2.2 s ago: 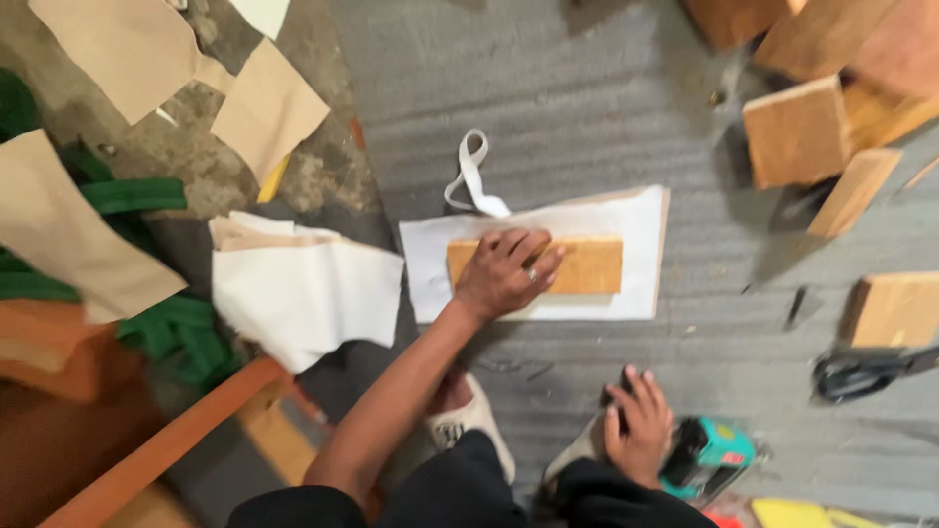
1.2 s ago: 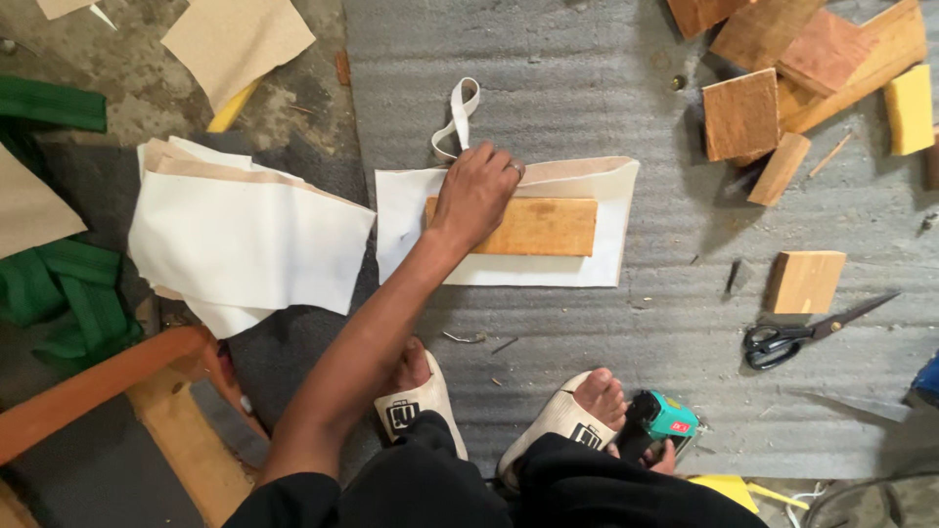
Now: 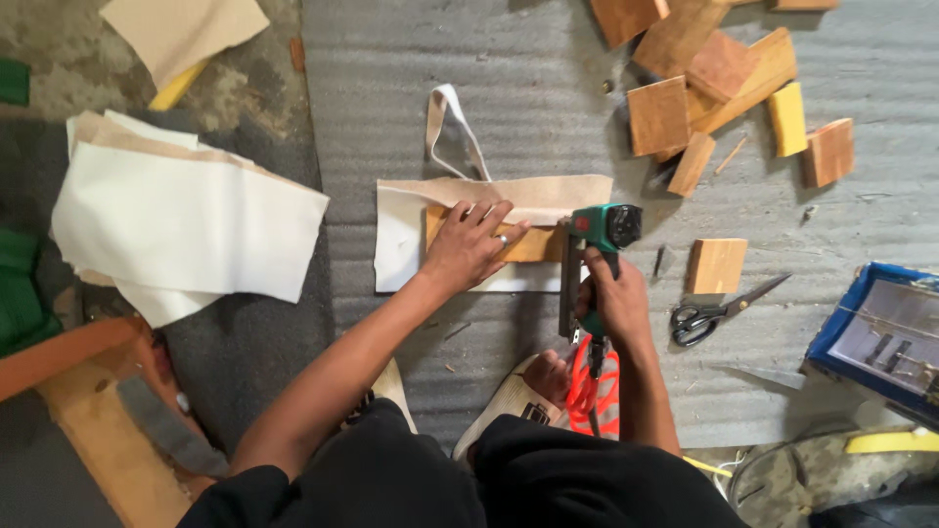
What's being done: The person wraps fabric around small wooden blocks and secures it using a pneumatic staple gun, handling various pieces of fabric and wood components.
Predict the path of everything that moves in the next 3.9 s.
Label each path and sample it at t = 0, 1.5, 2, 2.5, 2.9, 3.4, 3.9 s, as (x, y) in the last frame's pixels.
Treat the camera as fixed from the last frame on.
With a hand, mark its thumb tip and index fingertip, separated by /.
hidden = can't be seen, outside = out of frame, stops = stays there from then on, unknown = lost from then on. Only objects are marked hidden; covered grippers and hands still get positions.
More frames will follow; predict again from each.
long wooden block: (511, 242) (507, 236) (476, 238) (502, 243) (476, 243) (502, 237) (499, 246)
beige fabric piece with white backing: (514, 198) (489, 195) (482, 195) (492, 204) (479, 204) (499, 208) (490, 228)
teal pneumatic staple gun: (599, 249) (475, 237) (512, 242) (549, 242) (511, 239) (618, 250) (602, 258)
left hand: (504, 263)/(528, 220) (404, 252)/(426, 228) (398, 239)/(411, 213) (487, 273)/(493, 219) (438, 261)/(444, 231) (490, 257)/(489, 203) (467, 266)/(451, 227)
right hand: (591, 253)/(585, 272) (469, 256)/(479, 276) (509, 256)/(509, 269) (543, 254)/(539, 266) (504, 255)/(507, 270) (599, 280)/(613, 275) (596, 273)/(619, 246)

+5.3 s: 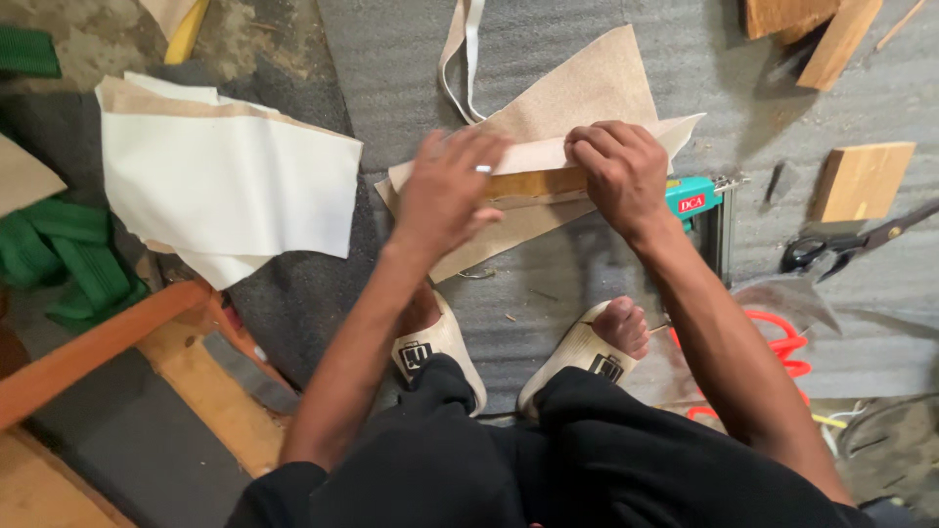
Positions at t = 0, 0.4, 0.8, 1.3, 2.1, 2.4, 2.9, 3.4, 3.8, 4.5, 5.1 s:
long wooden block: (536, 183) (534, 184) (544, 169) (548, 185) (550, 181) (574, 165) (547, 176) (573, 182) (589, 175) (564, 223) (566, 257)
beige fabric piece with white backing: (538, 158) (541, 157) (555, 139) (554, 157) (556, 158) (565, 145) (561, 148) (583, 152) (587, 145) (579, 207) (555, 262)
teal pneumatic staple gun: (695, 213) (695, 213) (682, 218) (675, 191) (588, 221) (543, 205) (604, 197) (760, 220) (717, 203) stops
left hand: (493, 216)/(502, 145) (524, 213)/(541, 144) (539, 209)/(547, 134) (556, 207)/(579, 159) (469, 185)/(473, 176) (458, 180)/(458, 180) (453, 183)/(459, 183) (556, 208)/(577, 140) (554, 240)/(535, 139) (507, 243)/(551, 181) (524, 269)/(559, 221)
right hand: (576, 149)/(572, 148) (627, 227)/(607, 197) (661, 269)/(713, 216) (670, 192)/(653, 210) (573, 233)/(585, 260) (532, 232)/(546, 249) (581, 213)/(599, 226) (721, 226)/(742, 221) (690, 207)/(716, 176) (597, 247)/(584, 225) (610, 234)/(594, 209)

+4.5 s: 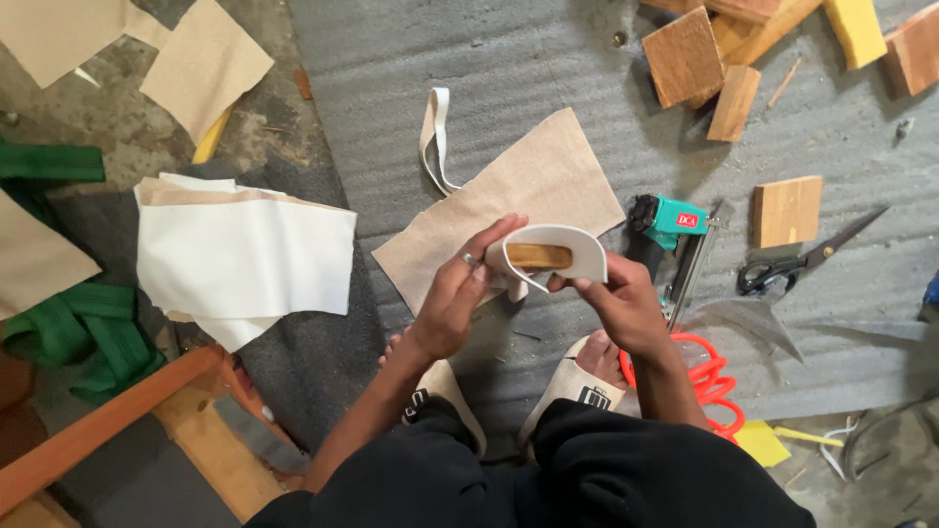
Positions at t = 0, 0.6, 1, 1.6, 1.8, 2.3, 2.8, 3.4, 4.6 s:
long wooden block: (538, 257) (542, 285) (521, 287) (499, 247) (512, 250) (502, 244) (509, 225) (502, 230) (554, 233)
beige fabric piece with white backing: (549, 242) (533, 290) (527, 293) (502, 240) (515, 242) (502, 239) (496, 222) (492, 227) (556, 214)
teal pneumatic staple gun: (672, 239) (672, 239) (672, 239) (672, 239) (672, 239) (672, 239) (705, 236) (583, 270) (669, 243)
left hand: (487, 273)/(518, 220) (502, 293)/(529, 251) (507, 305)/(541, 259) (500, 254)/(524, 235) (511, 263)/(544, 253) (528, 256)/(522, 201) (506, 225)/(486, 172) (506, 230)/(502, 183) (436, 263)/(405, 225)
right hand: (571, 277)/(559, 259) (579, 264)/(564, 244) (564, 299)/(547, 283) (556, 280)/(556, 242) (537, 254)/(532, 258) (603, 257)/(624, 225) (671, 258)/(677, 259) (558, 284)/(561, 264) (620, 295)/(633, 250)

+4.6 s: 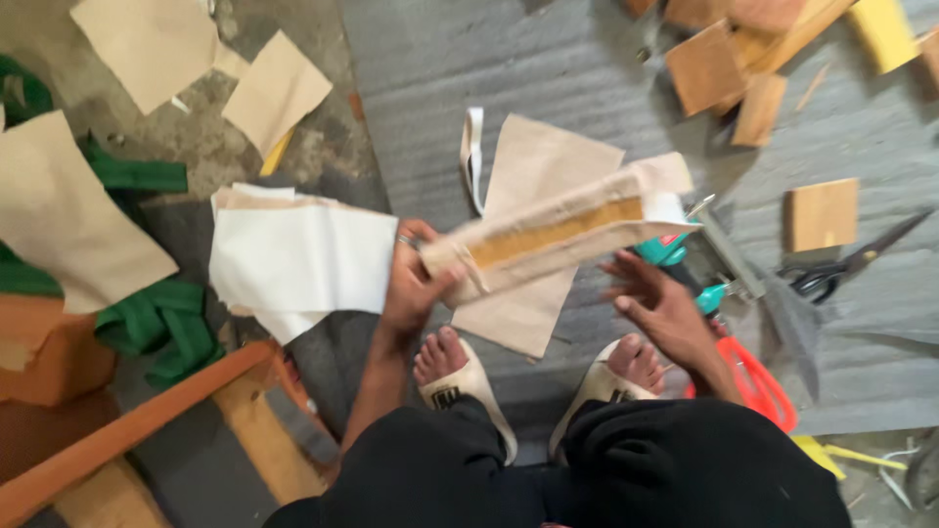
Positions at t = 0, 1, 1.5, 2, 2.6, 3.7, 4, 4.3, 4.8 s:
long wooden block: (555, 235) (552, 257) (535, 263) (537, 259) (539, 249) (539, 202) (541, 210) stops
beige fabric piece with white backing: (555, 217) (556, 265) (542, 267) (544, 264) (542, 253) (541, 195) (534, 201) stops
teal pneumatic staple gun: (682, 257) (682, 257) (682, 257) (682, 257) (682, 257) (628, 254) (630, 270) (602, 262) (589, 266)
left hand: (449, 264)/(423, 232) (516, 260)/(543, 222) (529, 292)/(556, 253) (528, 276)/(563, 277) (548, 316)/(568, 218) (543, 214)/(559, 158) (534, 217)/(550, 161) (530, 215)/(543, 161) (529, 235)/(531, 164)
right hand: (626, 296)/(636, 255) (593, 255)/(575, 237) (579, 292)/(569, 270) (612, 273)/(591, 225) (568, 283)/(568, 241) (620, 271)/(641, 246) (601, 284)/(615, 260) (593, 272)/(607, 249) (584, 283)/(588, 256)

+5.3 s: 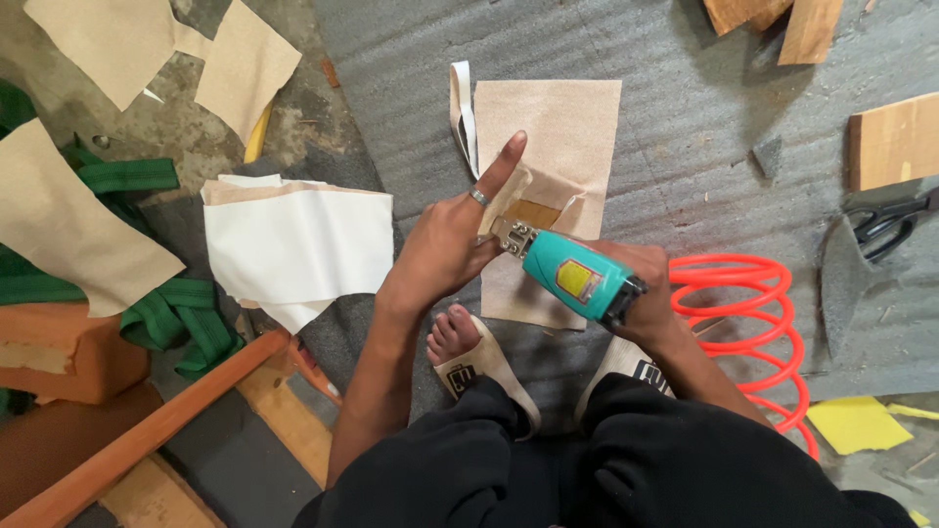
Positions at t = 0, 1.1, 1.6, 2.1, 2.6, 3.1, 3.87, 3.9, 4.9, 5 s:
long wooden block: (528, 211) (346, 42) stops
beige fabric piece with white backing: (516, 191) (340, 48) stops
teal pneumatic staple gun: (578, 276) (736, 246) stops
beige fabric piece with white backing: (547, 183) (547, 183) (506, 230) (485, 241) (484, 259) (562, 189) (504, 154) (505, 155) (509, 168) (506, 168)
narrow white fabric strip: (464, 114) (464, 114) (301, 130) (216, 131) (137, 117) stops
square brown wooden block: (737, 13) (737, 13) (737, 13) (737, 13) (737, 13) (737, 13) outside outside (691, 2) (691, 2)
small wooden block: (810, 31) (810, 31) (810, 31) (810, 31) (810, 31) (810, 31) outside outside (884, 52) (884, 52)
left hand: (511, 236)/(517, 133) (466, 195)/(443, 167) (228, 129)/(231, 122) (310, 142)/(319, 133) (413, 204)/(341, 198) (444, 221)/(445, 211) (479, 252)/(482, 237) stops
right hand: (570, 287)/(577, 250) (578, 154)/(571, 114) (576, 154)/(562, 121) (561, 184)/(568, 171) (537, 213)/(545, 195) (715, 198)/(727, 177) (741, 26)/outside (742, 24)/outside outside outside

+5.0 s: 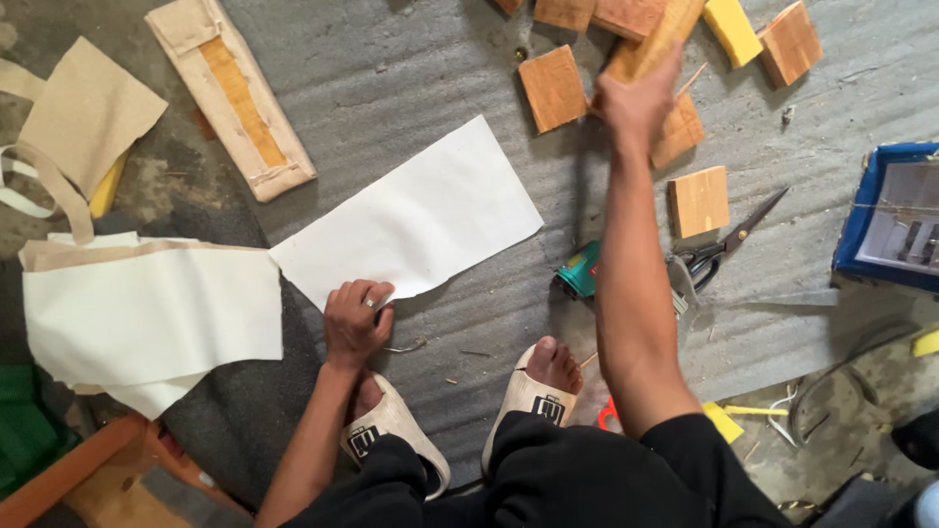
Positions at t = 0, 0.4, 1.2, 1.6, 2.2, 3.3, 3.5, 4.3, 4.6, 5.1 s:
teal pneumatic staple gun: (593, 274) (593, 274) (593, 274) (593, 274) (593, 274) (592, 275) (608, 260) (470, 229) (404, 245) (349, 262)
beige fabric piece with white backing: (411, 220) (388, 200) (390, 205) (386, 205) (383, 206) (397, 202) (417, 272) (414, 263) (367, 216) (392, 206)
long wooden plank: (656, 37) (588, 194) (386, 256) (383, 255) (388, 244) (407, 239) (413, 237) (415, 237) (385, 236) (403, 230)
left hand: (385, 305)/(387, 290) (366, 298)/(368, 285) (358, 319)/(347, 312) (356, 316)/(348, 315) (352, 316)/(342, 314) (388, 206)/(381, 187) (389, 225)/(411, 204) (406, 239)/(407, 206) (321, 246)/(313, 224) (306, 250)/(302, 230)
right hand: (602, 83)/(677, 39) (593, 255)/(572, 185) (414, 282)/(355, 246) (409, 283)/(352, 254) (412, 276)/(359, 248) (588, 298)/(610, 254) (603, 286)/(611, 262) (465, 228)/(472, 247) (415, 252)/(431, 279) (353, 275)/(378, 295)

